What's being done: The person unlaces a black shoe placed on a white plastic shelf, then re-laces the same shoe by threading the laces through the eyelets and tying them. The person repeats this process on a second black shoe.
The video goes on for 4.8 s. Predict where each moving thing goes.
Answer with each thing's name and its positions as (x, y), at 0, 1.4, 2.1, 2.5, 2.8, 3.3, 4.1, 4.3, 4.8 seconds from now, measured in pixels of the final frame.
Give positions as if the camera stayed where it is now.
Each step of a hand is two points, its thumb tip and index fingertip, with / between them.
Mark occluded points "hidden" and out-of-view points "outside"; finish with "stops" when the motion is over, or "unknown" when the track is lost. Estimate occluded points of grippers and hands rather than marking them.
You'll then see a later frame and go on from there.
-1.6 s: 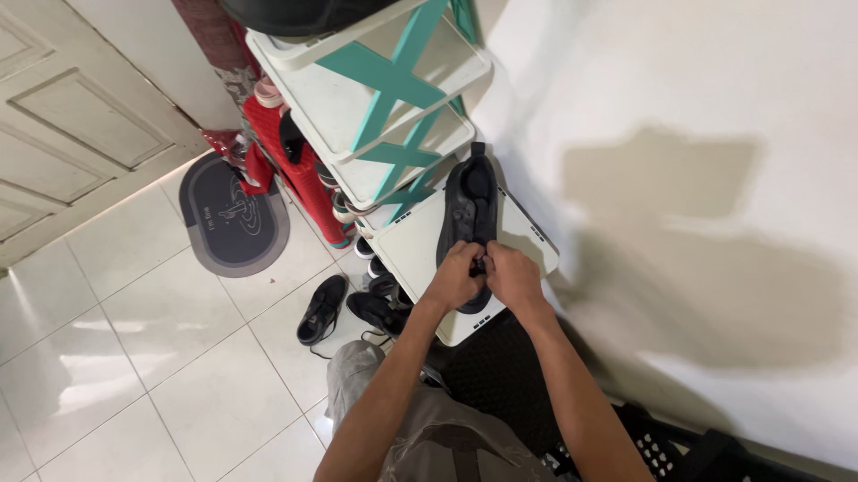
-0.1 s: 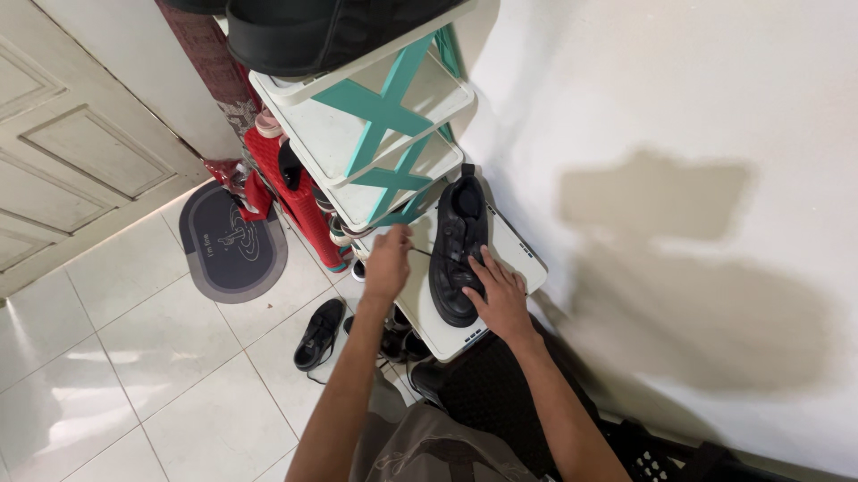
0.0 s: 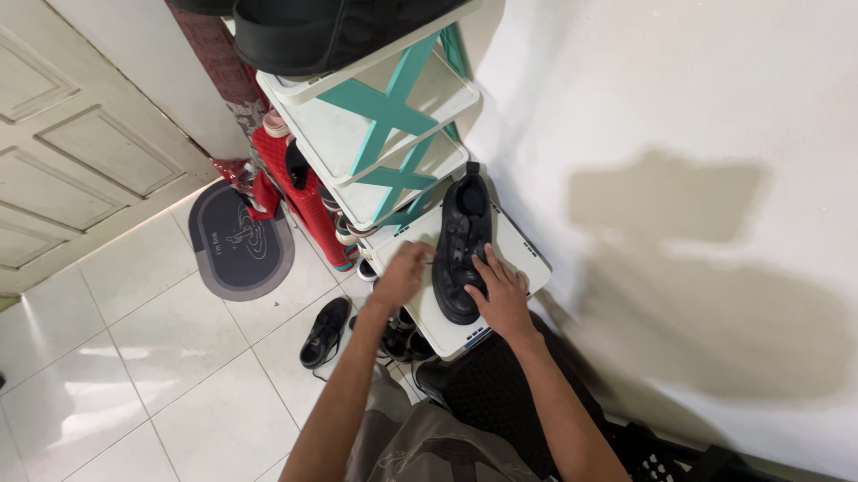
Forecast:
black shoe: (461, 248) (462, 253) (467, 251) (466, 250) (471, 249) (471, 246) (455, 240) (452, 241) (445, 238)
black shoelace: (432, 262) (458, 280) (517, 280) (521, 273) (519, 269) (526, 268) (462, 291) (462, 278) (454, 259)
left hand: (423, 255)/(429, 248) (445, 293)/(425, 291) (452, 255)/(439, 265) (457, 263)/(459, 261) (468, 266)/(455, 265) (468, 259)/(459, 256) (435, 255)/(426, 246) (428, 249)/(427, 250) (423, 246)/(424, 248)
right hand: (467, 289)/(475, 258) (477, 281)/(472, 257) (591, 240)/(583, 245) (581, 222)/(579, 231) (572, 224)/(562, 235) (574, 219)/(565, 241) (466, 248)/(460, 247) (543, 226)/(529, 230) (480, 240)/(479, 240)

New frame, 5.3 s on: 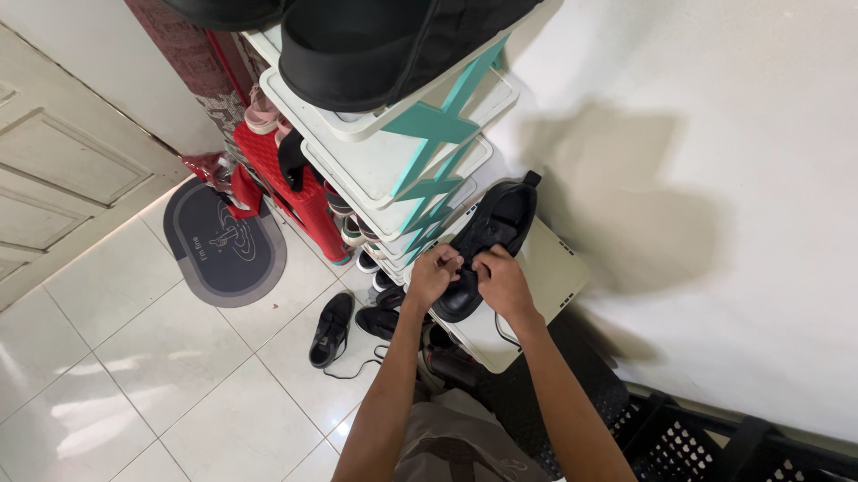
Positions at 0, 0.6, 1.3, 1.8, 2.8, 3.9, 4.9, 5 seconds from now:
black shoe: (484, 248) (484, 251) (484, 252) (483, 253) (490, 253) (499, 261) stops
black shoelace: (497, 321) (493, 317) (501, 323) (466, 273) (469, 276) (520, 329) (442, 268) (448, 267)
left hand: (460, 258)/(460, 262) (461, 263)/(460, 266) (460, 263)/(459, 267) (460, 265)/(458, 267) (464, 275)/(465, 267) (479, 298)/(473, 276) (411, 285)/(411, 270) (437, 278)/(447, 273)
right hand: (480, 266)/(475, 264) (472, 272)/(479, 269) (469, 272)/(472, 270) (469, 269)/(473, 268) (474, 275)/(474, 272) (482, 278)/(479, 276) (479, 298)/(480, 264) (481, 298)/(487, 262)

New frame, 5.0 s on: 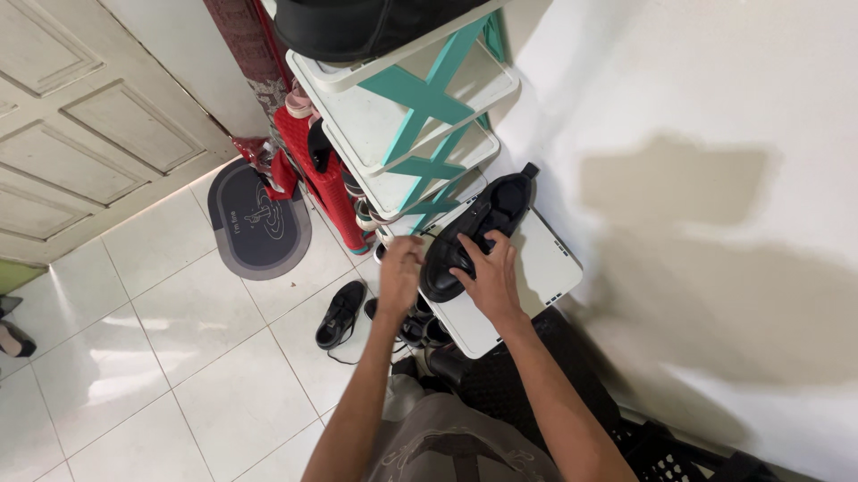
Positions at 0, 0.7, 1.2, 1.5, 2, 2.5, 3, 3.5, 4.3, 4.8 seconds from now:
black shoelace: (425, 237) (493, 313) (430, 239) (492, 314) (493, 314) (418, 251) (408, 262) (389, 270) (384, 284) (397, 243)
left hand: (413, 247)/(423, 242) (451, 254)/(450, 249) (411, 230)/(414, 217) (446, 250)/(444, 244) (445, 249)/(445, 245) (399, 269)/(394, 259) (337, 291)/(333, 290) (298, 328)/(301, 329) (321, 370)/(339, 343) (356, 300)/(362, 281)
right hand: (455, 272)/(463, 238) (454, 281)/(469, 241) (452, 282)/(467, 245) (452, 283)/(467, 245) (453, 283)/(467, 246) (451, 280)/(465, 243) (478, 269)/(488, 245) (506, 320)/(496, 335) (445, 346)/(428, 345) (539, 306)/(528, 302)

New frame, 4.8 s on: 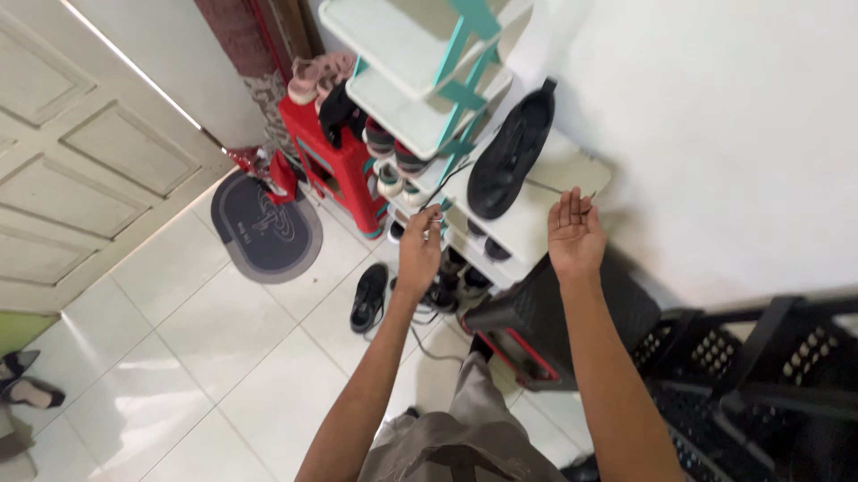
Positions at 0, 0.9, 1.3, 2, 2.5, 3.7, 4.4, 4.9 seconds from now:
black shoelace: (460, 169) (532, 187) (543, 186) (486, 236) (477, 270) (520, 198) (506, 192) (505, 194)
left hand: (435, 221)/(436, 205) (501, 190)/(476, 164) (488, 176)/(475, 170) (446, 311)/(450, 308) (453, 326)/(452, 330) (504, 194)/(484, 177) stops
right hand: (595, 208)/(586, 205) (556, 194)/(555, 196) (598, 163)/(579, 172) (488, 300)/(481, 300) (471, 315)/(466, 312) (515, 199)/(526, 192) (509, 192)/(515, 197) (509, 196)/(516, 203)

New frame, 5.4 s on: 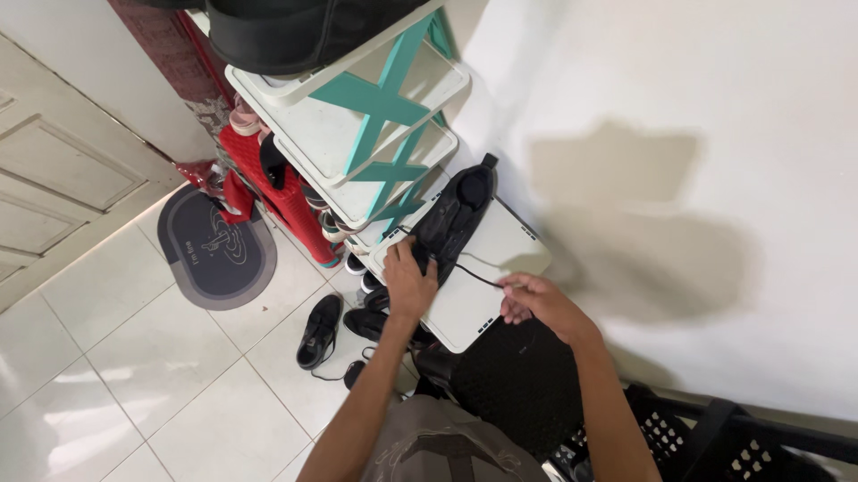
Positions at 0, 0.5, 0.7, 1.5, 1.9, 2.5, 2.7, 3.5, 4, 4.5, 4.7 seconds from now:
black shoe: (452, 224) (447, 232) (447, 232) (453, 236) (455, 230) (448, 232) (444, 229) (433, 222) (434, 222) (434, 222) (437, 230)
black shoelace: (472, 274) (473, 276) (458, 289) (467, 280) (468, 270) (432, 245) (426, 245) (418, 233) (417, 235) (413, 234) (419, 243)
left hand: (435, 261)/(418, 240) (450, 293)/(455, 296) (430, 287)/(432, 278) (450, 235)/(441, 234) (446, 249)/(437, 237) (423, 241)/(423, 239) (419, 239)/(419, 237) (411, 232)/(414, 230) stops
right hand: (508, 290)/(499, 288) (504, 245)/(493, 240) (485, 283)/(476, 270) (470, 237)/(464, 246) (480, 233)/(474, 238) (435, 242)/(437, 242) (433, 249)/(432, 244) (420, 236)/(424, 234) (422, 236)/(425, 234) (423, 237)/(433, 218) (443, 236)/(429, 204)

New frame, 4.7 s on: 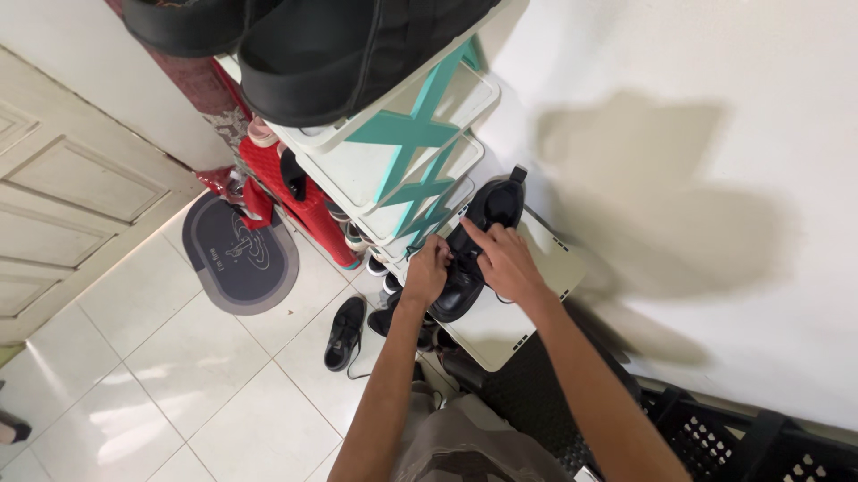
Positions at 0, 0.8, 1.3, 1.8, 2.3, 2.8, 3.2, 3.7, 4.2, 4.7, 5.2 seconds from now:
black shoe: (476, 246) (490, 248) (495, 248) (496, 250) (497, 253) (495, 255) (490, 256) (481, 251) (475, 254) (477, 257) (482, 248)
black shoelace: (457, 260) (456, 242) (460, 243) (491, 253) (476, 266) (461, 256) (462, 246) (443, 239) (440, 232) (450, 230) (482, 189)
left hand: (444, 249)/(445, 248) (451, 265)/(454, 249) (450, 244)/(448, 236) (484, 247)/(479, 241) (465, 273)/(467, 270) (461, 281)/(462, 266) (453, 266)/(446, 257) (452, 260)/(436, 248) (448, 245)/(435, 234) (435, 230)/(431, 223) (475, 202)/(464, 188)
right hand: (484, 254)/(467, 221) (495, 240)/(484, 238) (502, 239)/(489, 239) (500, 241)/(488, 238) (502, 248)/(492, 243) (499, 250)/(491, 245) (498, 247)/(490, 243) (486, 252)/(480, 243) (479, 260)/(474, 248) (484, 257)/(477, 251) (493, 253)/(481, 246)

